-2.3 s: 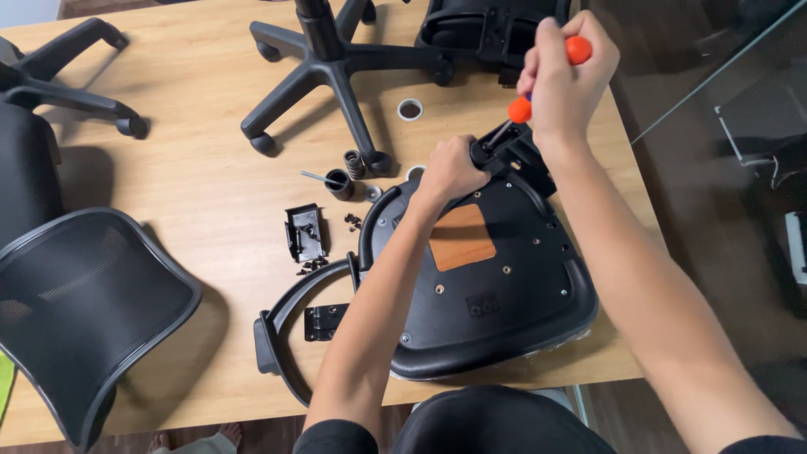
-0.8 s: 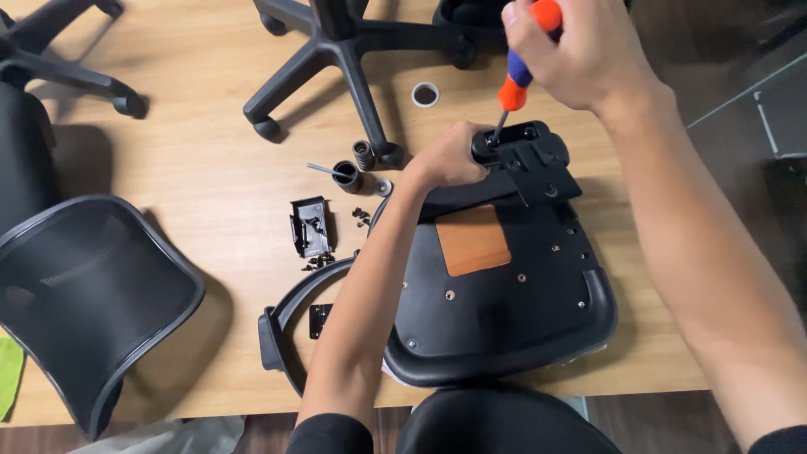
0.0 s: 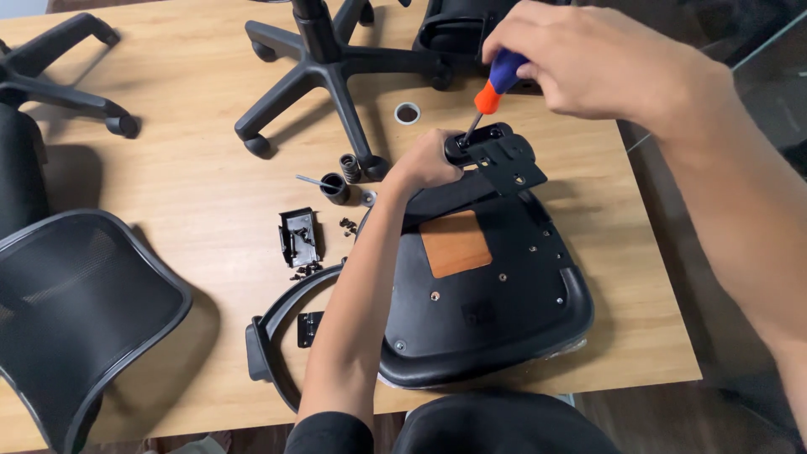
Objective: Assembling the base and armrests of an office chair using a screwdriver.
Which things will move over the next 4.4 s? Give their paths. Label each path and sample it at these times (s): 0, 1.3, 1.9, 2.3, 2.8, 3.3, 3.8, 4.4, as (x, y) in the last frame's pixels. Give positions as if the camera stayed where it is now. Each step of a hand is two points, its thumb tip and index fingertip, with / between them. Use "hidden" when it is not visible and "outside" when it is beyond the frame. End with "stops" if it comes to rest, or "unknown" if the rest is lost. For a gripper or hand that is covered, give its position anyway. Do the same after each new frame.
right hand: (518, 75)/(497, 52) (467, 50)/(489, 46) (514, 88)/(484, 85) (479, 52)/(518, 44) (513, 86)/(479, 66) (485, 63)/(506, 40) (473, 75)/(494, 18) (504, 70)/(503, 46)

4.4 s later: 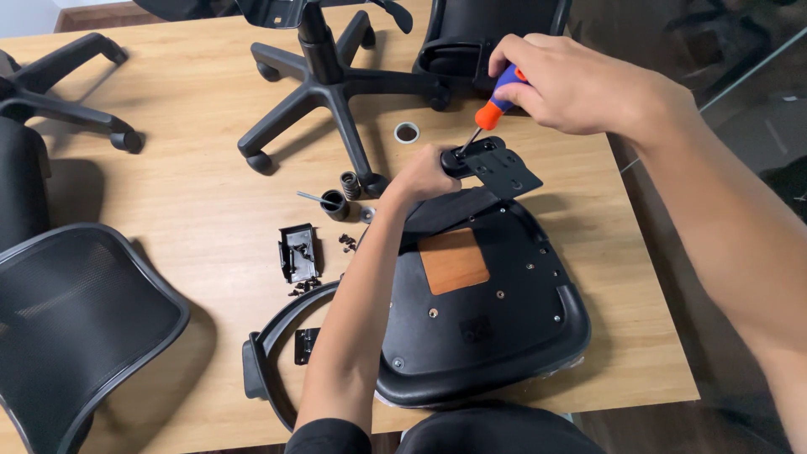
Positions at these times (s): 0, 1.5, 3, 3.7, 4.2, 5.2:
right hand: (504, 92)/(503, 71) (504, 88)/(479, 81) (479, 86)/(503, 77) (475, 77)/(513, 55) (505, 99)/(470, 75) (479, 57)/(498, 62)

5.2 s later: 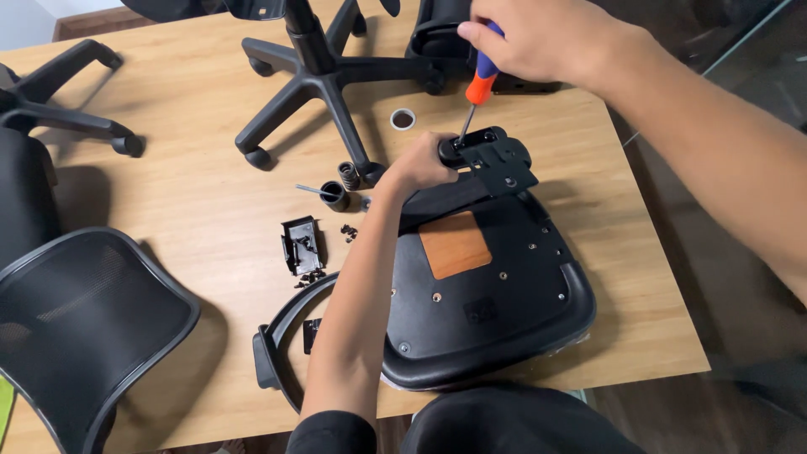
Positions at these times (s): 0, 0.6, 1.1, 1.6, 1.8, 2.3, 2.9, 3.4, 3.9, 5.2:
orange and blue screwdriver: (480, 86) (474, 92) (476, 95) (479, 92) (470, 91) (472, 90) (468, 90) (474, 95) (470, 93) (459, 138)
right hand: (468, 35)/(490, 39) (455, 67)/(472, 41) (490, 82)/(470, 80) (483, 71)/(482, 62) (478, 86)/(464, 69) (476, 71)/(472, 60) (460, 60)/(467, 40) (463, 72)/(485, 53) (471, 78)/(469, 43) (453, 161)/(460, 145)

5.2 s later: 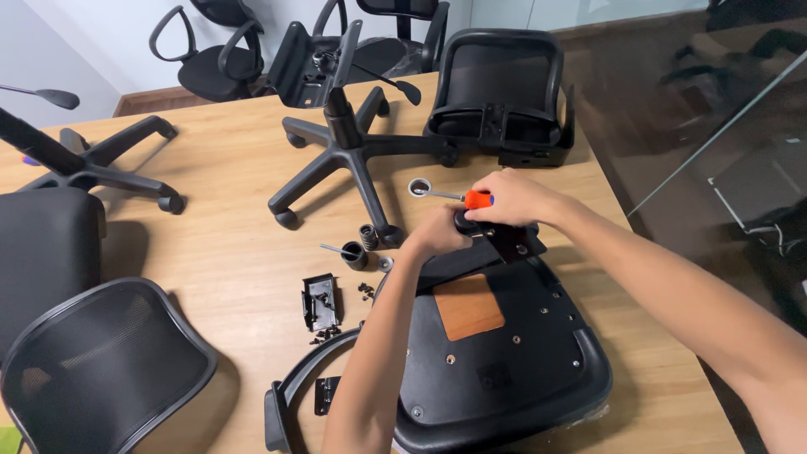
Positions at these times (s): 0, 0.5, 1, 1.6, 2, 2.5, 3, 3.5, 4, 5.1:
orange and blue screwdriver: (474, 199) (485, 229) (481, 264) (404, 252) (342, 282) (321, 317) (325, 317) (382, 250) (503, 237) (531, 185)
black loop armrest with metal bracket: (485, 250) (506, 270) (493, 268) (474, 267) (474, 267) (474, 267) (474, 267) (474, 267) (478, 250) (478, 246)
left hand: (468, 240)/(473, 211) (491, 272)/(489, 257) (478, 325)/(497, 283) (393, 281)/(389, 267) (339, 306)/(337, 299) (296, 333)/(295, 333) (296, 337)/(293, 332) (390, 283)/(389, 274) (515, 289)/(478, 277) (477, 203)/(467, 222)
right hand: (470, 219)/(475, 205) (484, 248)/(482, 245) (480, 279)/(483, 278) (399, 270)/(400, 264) (339, 298)/(338, 294) (322, 330)/(327, 321) (327, 330)/(329, 318) (383, 264)/(386, 259) (502, 252)/(505, 245) (531, 185)/(541, 166)

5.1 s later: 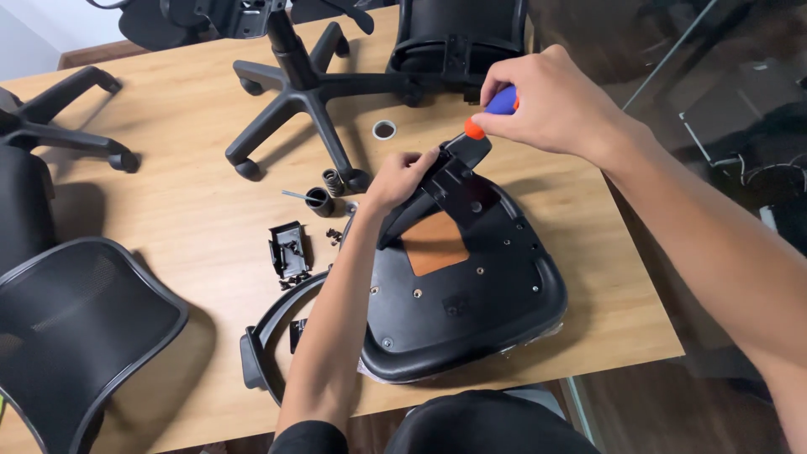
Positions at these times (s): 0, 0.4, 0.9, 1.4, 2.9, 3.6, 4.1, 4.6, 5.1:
orange and blue screwdriver: (479, 125) (470, 133) (459, 133) (448, 137) (443, 147) (428, 134) (438, 135) (429, 132) (421, 137)
black loop armrest with metal bracket: (439, 195) (432, 196) (430, 197) (428, 202) (418, 206) stops
left hand: (434, 149)/(427, 170) (432, 155)/(420, 172) (431, 154)/(418, 175) (428, 158)/(415, 183) (421, 165)/(413, 187) (419, 166)/(411, 189) (418, 164)/(410, 186) stops
right hand: (478, 123)/(490, 103) (466, 125)/(481, 109) (455, 112)/(479, 117) (448, 138)/(479, 119) (454, 159)/(458, 129) (429, 125)/(423, 112) (425, 111)/(458, 105) (413, 121)/(423, 90) (433, 136)/(422, 131)

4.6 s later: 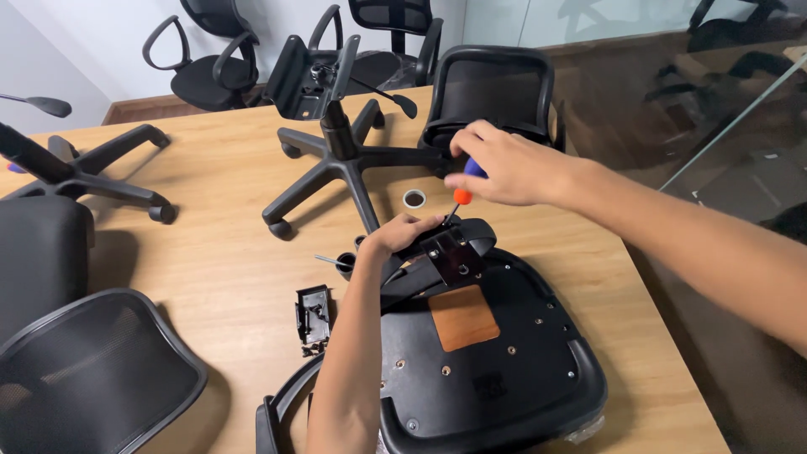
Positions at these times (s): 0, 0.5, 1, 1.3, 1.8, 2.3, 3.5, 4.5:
orange and blue screwdriver: (464, 193) (457, 197) (453, 197) (452, 198) (453, 194) (456, 190) (448, 187) (447, 182)
right hand: (451, 183)/(460, 157) (468, 197)/(458, 192) (446, 185)/(451, 171) (435, 183)/(448, 155) (468, 193)/(433, 173) (467, 185)/(446, 170) (436, 164)/(442, 155) (433, 159)/(442, 146)

